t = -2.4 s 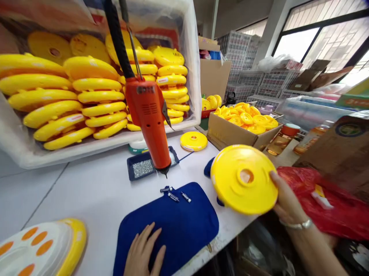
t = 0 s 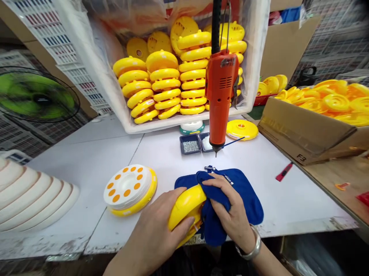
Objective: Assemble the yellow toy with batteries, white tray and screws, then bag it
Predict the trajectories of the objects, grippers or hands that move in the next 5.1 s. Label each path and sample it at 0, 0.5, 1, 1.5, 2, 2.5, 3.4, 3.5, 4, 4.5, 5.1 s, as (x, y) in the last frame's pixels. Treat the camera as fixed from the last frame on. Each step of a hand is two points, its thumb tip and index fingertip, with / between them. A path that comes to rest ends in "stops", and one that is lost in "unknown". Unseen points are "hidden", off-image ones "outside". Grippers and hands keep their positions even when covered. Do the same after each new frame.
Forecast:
yellow round toy base: (188, 211) (173, 210) (168, 189) (184, 210) (211, 246) (202, 213) (200, 214) (200, 215) (201, 215) (203, 214) (202, 212)
dark blue wiping cloth: (214, 209) (210, 209) (170, 257) (280, 195) (282, 193) stops
dark blue AA battery: (228, 180) (228, 180) (228, 180) (228, 180) (228, 180) (228, 177) (215, 218) (215, 216) (211, 219) (212, 216) (210, 216)
left hand: (188, 215)/(185, 194) (162, 206)/(153, 191) (152, 203)/(138, 193) (161, 200)/(158, 191) (157, 229)/(179, 210) (187, 202)/(187, 200) (189, 204)/(189, 201) stops
right hand: (211, 200)/(203, 186) (214, 186)/(211, 174) (176, 239)/(163, 224) (273, 191)/(274, 169) (236, 259)/(223, 226) (229, 179)/(227, 173) (220, 216)/(214, 215) (219, 215)/(214, 215) (215, 214)/(217, 219) (223, 204)/(224, 207) (214, 216)/(212, 212)

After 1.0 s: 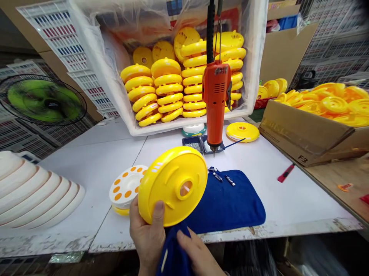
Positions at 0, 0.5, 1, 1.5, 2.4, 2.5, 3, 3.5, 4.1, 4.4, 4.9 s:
yellow round toy base: (173, 186) (188, 207) (214, 241) (205, 212) stops
dark blue wiping cloth: (174, 251) (283, 196) (285, 193) stops
dark blue AA battery: (230, 181) (230, 181) (230, 181) (230, 178) (218, 217) (218, 216) (215, 218) (215, 216) (213, 215) (218, 204) (218, 216)
left hand: (158, 198)/(144, 189) (166, 197)/(163, 190) (163, 223)/(183, 208) (190, 200)/(190, 199) (192, 202)/(193, 200) stops
right hand: (180, 232)/(168, 219) (275, 190)/(276, 169) (238, 253)/(226, 222) (232, 179)/(230, 173) (223, 215)/(217, 214) (222, 214)/(217, 214) (218, 212)/(220, 218) (226, 203)/(227, 206) (217, 215)/(215, 211) (216, 211)/(211, 207) (219, 218)/(219, 213)

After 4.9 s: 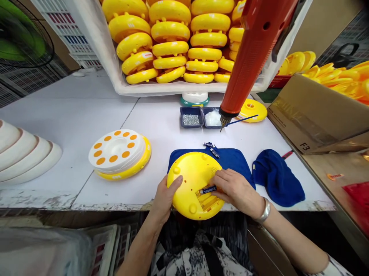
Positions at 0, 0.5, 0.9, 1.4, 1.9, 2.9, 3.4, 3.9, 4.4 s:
dark blue AA battery: (208, 189) (201, 191) (203, 188) stops
dark blue AA battery: (214, 153) (214, 153) (214, 153) (226, 168) (220, 177) (207, 194) stops
dark blue AA battery: (208, 144) (208, 144) (208, 144) (208, 144) (208, 144) (208, 144) (207, 144) (235, 180) (215, 193)
right hand: (209, 192)/(210, 188) (206, 189)/(208, 194) (222, 154)/(222, 154) (226, 168)/(226, 167) (205, 200)/(204, 204) (225, 172)/(227, 174) (211, 144)/(210, 143) (228, 181)/(228, 178) (220, 193)/(221, 195)

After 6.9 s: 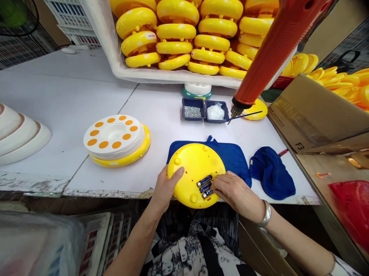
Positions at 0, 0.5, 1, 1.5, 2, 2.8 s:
yellow round toy base: (196, 176) (196, 175) (206, 179) (222, 185) (210, 164) (210, 164)
dark blue AA battery: (204, 181) (202, 182) (220, 192) hidden hidden hidden
dark blue AA battery: (206, 187) (204, 188) (222, 197) hidden hidden hidden
dark blue AA battery: (208, 193) (207, 194) (225, 202) hidden hidden hidden
left hand: (184, 168)/(182, 164) (184, 168)/(182, 165) (199, 178)/(189, 163) (194, 179)/(193, 165) (189, 153)/(188, 153) (186, 153)/(184, 150)
right hand: (211, 190)/(215, 194) (209, 192)/(214, 193) (263, 183)/(247, 171) (257, 172)/(243, 157) (230, 145)/(220, 140) (229, 159)/(228, 141)

